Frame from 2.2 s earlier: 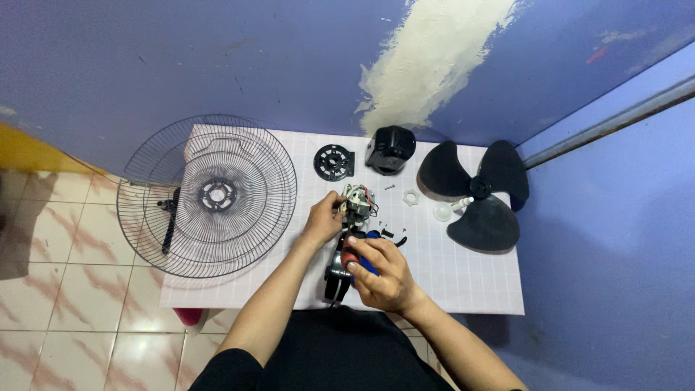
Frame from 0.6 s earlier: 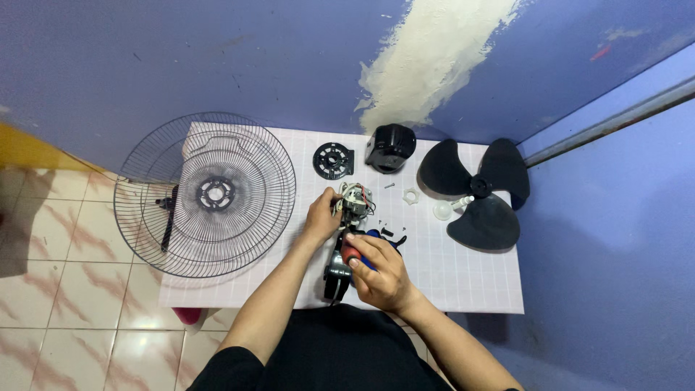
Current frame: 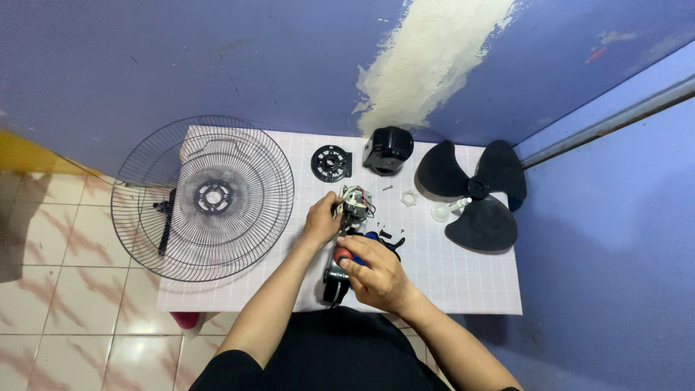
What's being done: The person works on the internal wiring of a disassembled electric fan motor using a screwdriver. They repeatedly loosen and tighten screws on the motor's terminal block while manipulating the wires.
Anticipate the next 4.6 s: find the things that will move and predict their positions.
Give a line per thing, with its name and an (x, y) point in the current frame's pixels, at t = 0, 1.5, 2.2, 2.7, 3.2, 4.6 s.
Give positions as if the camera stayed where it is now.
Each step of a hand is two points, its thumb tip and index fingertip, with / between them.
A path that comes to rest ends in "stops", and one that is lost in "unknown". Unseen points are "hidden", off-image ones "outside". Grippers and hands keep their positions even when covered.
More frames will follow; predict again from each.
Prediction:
red-handled screwdriver: (342, 252) (389, 249) (413, 256) (435, 261) (448, 257) (451, 258)
fan motor with wires and black stand: (353, 211) (360, 214) (370, 217) (379, 220) (386, 220) (399, 218)
left hand: (342, 211)/(338, 202) (354, 214)/(349, 204) (363, 215)/(358, 212) (378, 221)/(368, 214) (379, 220)/(378, 214) (395, 221)/(399, 214)
right hand: (349, 264)/(341, 258) (397, 270)/(397, 258) (413, 274)/(423, 266) (439, 279)/(458, 270) (457, 274)/(459, 264) (463, 271)/(466, 263)

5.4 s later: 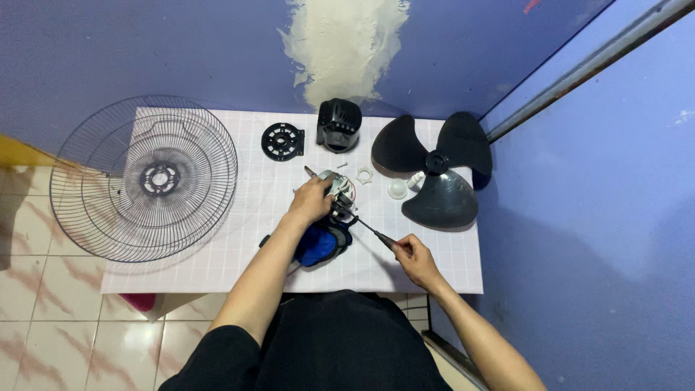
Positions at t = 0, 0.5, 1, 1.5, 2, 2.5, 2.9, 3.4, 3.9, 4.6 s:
red-handled screwdriver: (383, 238) (379, 236) (379, 239) (377, 239) (395, 239) (390, 223) (396, 233) stops
fan motor with wires and black stand: (337, 195) (334, 194) (334, 193) (336, 193) (329, 194) (326, 195) (328, 195) (319, 192) (285, 177) (263, 151)
left hand: (333, 198)/(331, 182) (334, 198)/(331, 176) (335, 197)/(329, 184) (335, 198)/(333, 177) (329, 208)/(312, 180) (310, 218)/(302, 200) (304, 217)/(302, 201) (296, 214)/(294, 197) (285, 199)/(275, 186) (276, 178)/(261, 163)
right hand: (393, 247)/(397, 248) (388, 251)/(394, 245) (387, 251)/(392, 246) (384, 253)/(390, 250) (405, 256)/(410, 249) (400, 242)/(407, 236) (360, 208)/(363, 201) (338, 202)/(341, 196) (320, 189)/(323, 173) (294, 175)/(307, 156)

